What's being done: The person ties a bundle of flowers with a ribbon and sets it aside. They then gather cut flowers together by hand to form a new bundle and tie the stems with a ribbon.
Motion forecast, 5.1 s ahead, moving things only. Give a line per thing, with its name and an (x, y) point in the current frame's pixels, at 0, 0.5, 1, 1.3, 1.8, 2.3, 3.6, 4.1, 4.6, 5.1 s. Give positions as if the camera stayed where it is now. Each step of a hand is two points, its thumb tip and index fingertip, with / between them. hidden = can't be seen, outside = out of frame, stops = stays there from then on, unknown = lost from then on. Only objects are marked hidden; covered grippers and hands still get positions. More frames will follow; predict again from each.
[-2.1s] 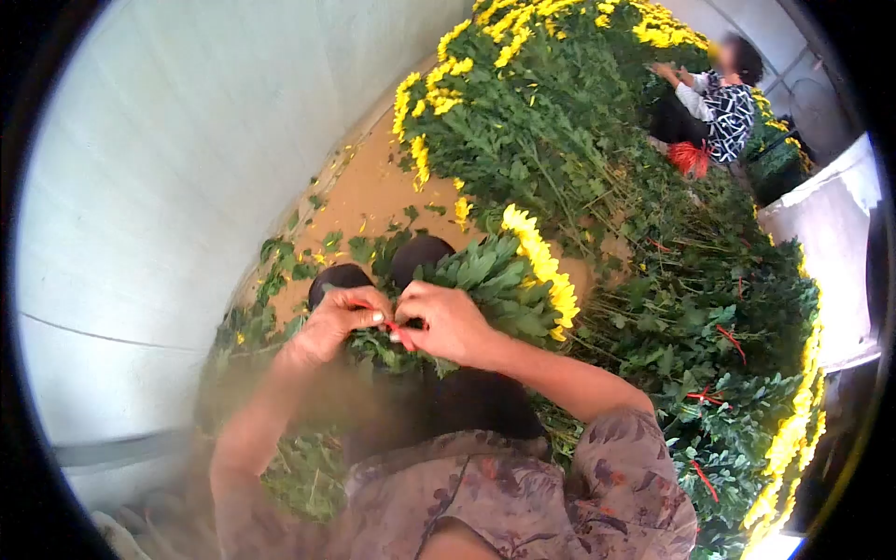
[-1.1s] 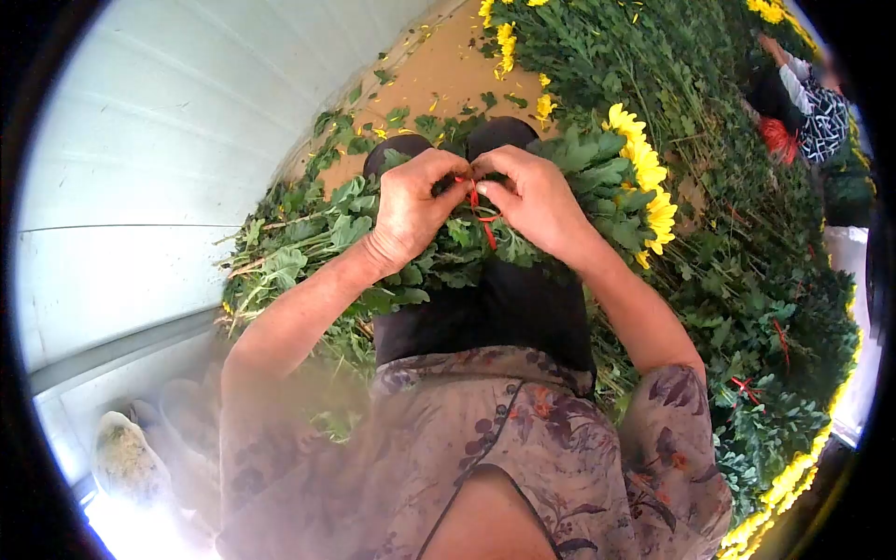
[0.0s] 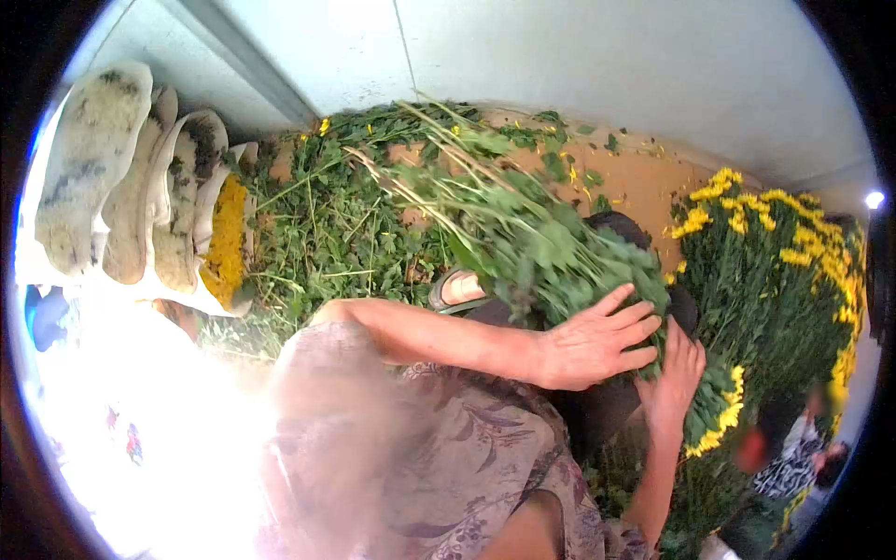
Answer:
tied bundle of yellow chrysanthemums: (588, 280) (600, 329) (603, 325) (604, 314) (599, 339) (620, 345) (701, 490) (628, 532) (643, 527) outside
red ribbon: hidden hidden hidden hidden hidden hidden (726, 520) (650, 518) (650, 504) outside
left hand: (605, 365)/(644, 346) (426, 266)/(484, 170) (452, 219)/(430, 203) (453, 176)/(463, 175) (387, 113)/(371, 61) (465, 65)/(479, 56) (617, 275)/(625, 271) (596, 228)/(603, 226) (603, 250)/(606, 251) (610, 274)/(608, 281)
right hand: (644, 372)/(674, 322) (657, 420)/(684, 385) (647, 416)/(677, 385) (646, 424)/(678, 391) (642, 423)/(684, 387) (644, 387)/(657, 357) (715, 541)/(741, 514) (643, 530)/(656, 520) (638, 531)/(656, 521) outside

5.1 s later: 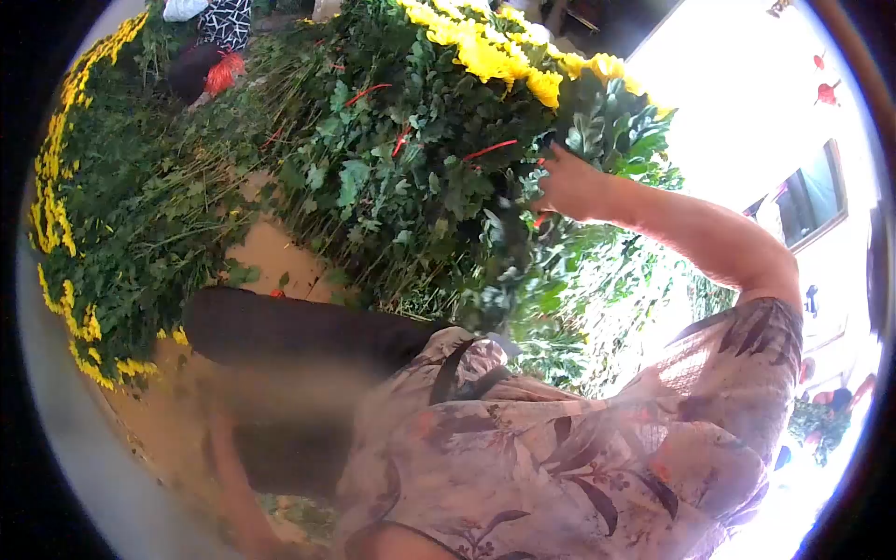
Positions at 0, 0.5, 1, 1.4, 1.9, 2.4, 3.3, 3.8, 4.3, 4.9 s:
tied bundle of yellow chrysanthemums: (560, 189) (512, 193) (467, 169) (467, 169) hidden hidden hidden hidden hidden hidden
red ribbon: (539, 220) (479, 216) hidden hidden hidden hidden hidden hidden hidden hidden
loose bunch of yellow chrysanthemums: hidden hidden hidden (239, 291) (239, 291) (225, 370) (223, 380) (231, 389) (237, 411) (252, 423)
left hand: (226, 395)/(231, 389) (223, 390)/(217, 384) (181, 401)/(179, 393) (179, 408)/(182, 404) (214, 361)/(215, 357) (215, 427)/(194, 422) (185, 388)/(183, 384) (189, 404)/(195, 411) (180, 394)/(186, 392) (203, 397)/(205, 397)
right hand: (566, 205)/(544, 204) (512, 224)/(481, 213) (521, 230)/(505, 211) (243, 271)/(242, 270) (208, 287)/(194, 285) (187, 351)/(177, 346) (195, 368)/(191, 365) (195, 373)/(193, 369) (136, 308)/(116, 298) (133, 266)/(113, 240)

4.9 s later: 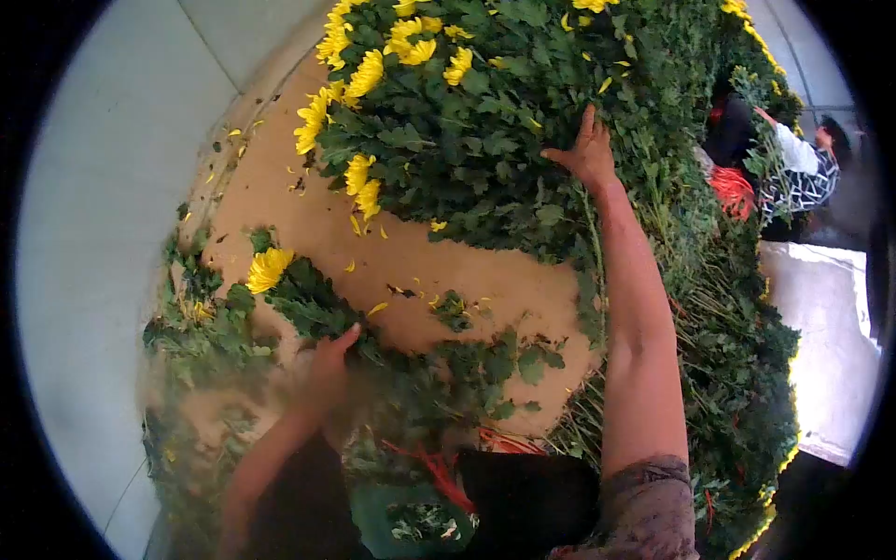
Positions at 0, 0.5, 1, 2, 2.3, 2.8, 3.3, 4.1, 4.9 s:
loose bunch of yellow chrysanthemums: (319, 308) (338, 295) (443, 155) (317, 133) (134, 205) (232, 311) (312, 359) (302, 324) (317, 317)
left hand: (350, 338)/(349, 327) (400, 317)/(396, 305) (521, 170)/(511, 142) (365, 229)/(351, 192) (284, 367)/(284, 273) (278, 367)/(285, 330) (350, 413)/(361, 396) (289, 374)/(312, 351) (295, 370)/(310, 366)
right hand: (545, 151)/(588, 105) (546, 262)/(549, 255) (598, 226)/(586, 218) (480, 343)/(474, 330) (513, 310)/(554, 271) (438, 367)/(454, 302) (457, 259)/(482, 221) (425, 378)/(437, 357) (443, 275)/(435, 243)

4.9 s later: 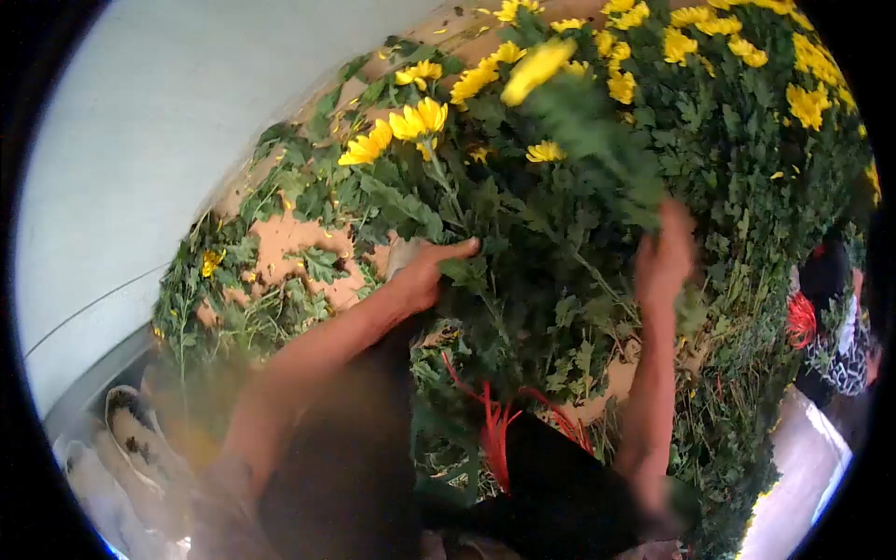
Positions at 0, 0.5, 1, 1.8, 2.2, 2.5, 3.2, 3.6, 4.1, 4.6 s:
loose bunch of yellow chrysanthemums: (441, 217) (430, 227) (367, 245) (434, 222) (449, 213) (459, 221) (450, 212) (441, 219) (379, 228) (380, 221)
left hand: (474, 245)/(483, 250) (452, 264)/(467, 259) (388, 268)/(405, 264) (446, 251)/(454, 255) (446, 233)/(465, 238) (457, 247)/(466, 245) (459, 255)/(473, 249) (465, 255)/(476, 244) (388, 242)/(400, 235) (380, 245)/(395, 240)
right hand: (639, 238)/(651, 210) (492, 310)/(497, 274) (583, 263)/(584, 244) (489, 304)/(495, 281) (486, 299)/(505, 262) (498, 300)/(519, 263) (483, 307)/(503, 270) (468, 203)/(494, 175) (470, 396)/(456, 385) (610, 245)/(621, 243)

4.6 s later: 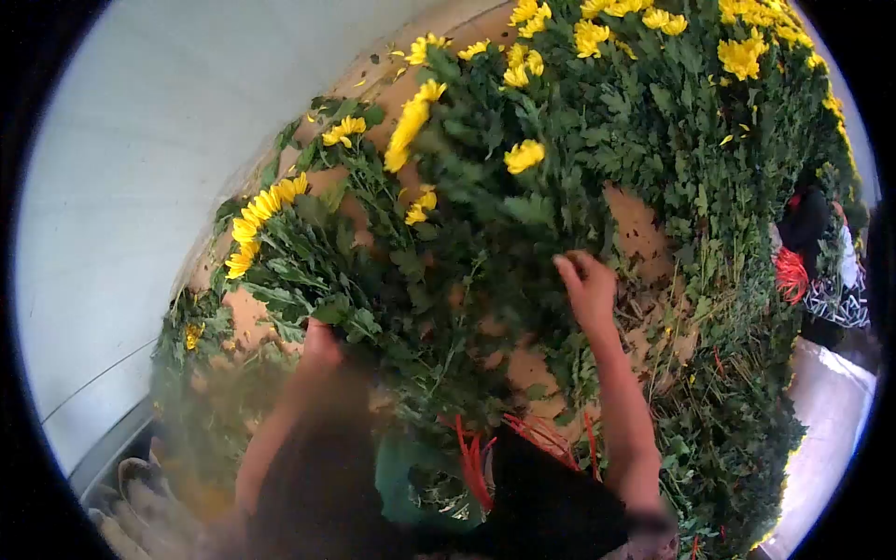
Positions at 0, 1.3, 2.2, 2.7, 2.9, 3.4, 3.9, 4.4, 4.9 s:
loose bunch of yellow chrysanthemums: (329, 280) (313, 294) (307, 299) (311, 299) (306, 298) (312, 297) (312, 296) (310, 293) (325, 266)
left hand: (332, 303)/(346, 295) (332, 318)/(344, 309) (315, 323)/(327, 316) (315, 319)/(331, 311) (318, 320)/(331, 311) (317, 314)/(329, 303) (321, 313)/(334, 306) (322, 313)/(333, 304) (340, 296)/(353, 289)
right hand: (552, 260)/(566, 254) (417, 239)/(426, 229) (524, 250)/(537, 223) (531, 255)/(542, 233) (524, 241)/(535, 222) (642, 209)/(636, 206) (543, 206)/(561, 155) (550, 250)/(533, 223) (522, 236)/(515, 198)

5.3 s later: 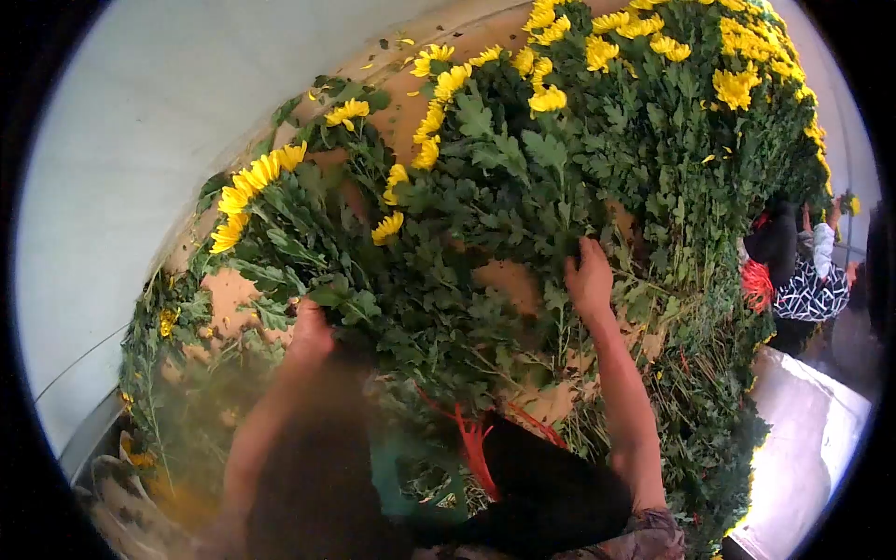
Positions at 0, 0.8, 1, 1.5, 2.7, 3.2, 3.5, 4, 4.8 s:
loose bunch of yellow chrysanthemums: (319, 259) (311, 264) (312, 263) (308, 266) (272, 293) (267, 297) (272, 296) (278, 290) (281, 289)
left hand: (326, 285)/(339, 279) (326, 287)/(338, 279) (322, 289)/(334, 282) (321, 290)/(334, 282) (291, 317)/(300, 312) (286, 314)/(303, 305) (284, 313)/(296, 305) (286, 308)/(298, 302) (292, 306)/(303, 300)
right hand: (565, 255)/(589, 234) (603, 211)/(615, 192) (615, 198)/(619, 157) (547, 215)/(553, 185) (487, 278)/(497, 257) (380, 277)/(378, 242) (403, 285)/(399, 251) (515, 263)/(519, 247) (525, 252)/(539, 221)

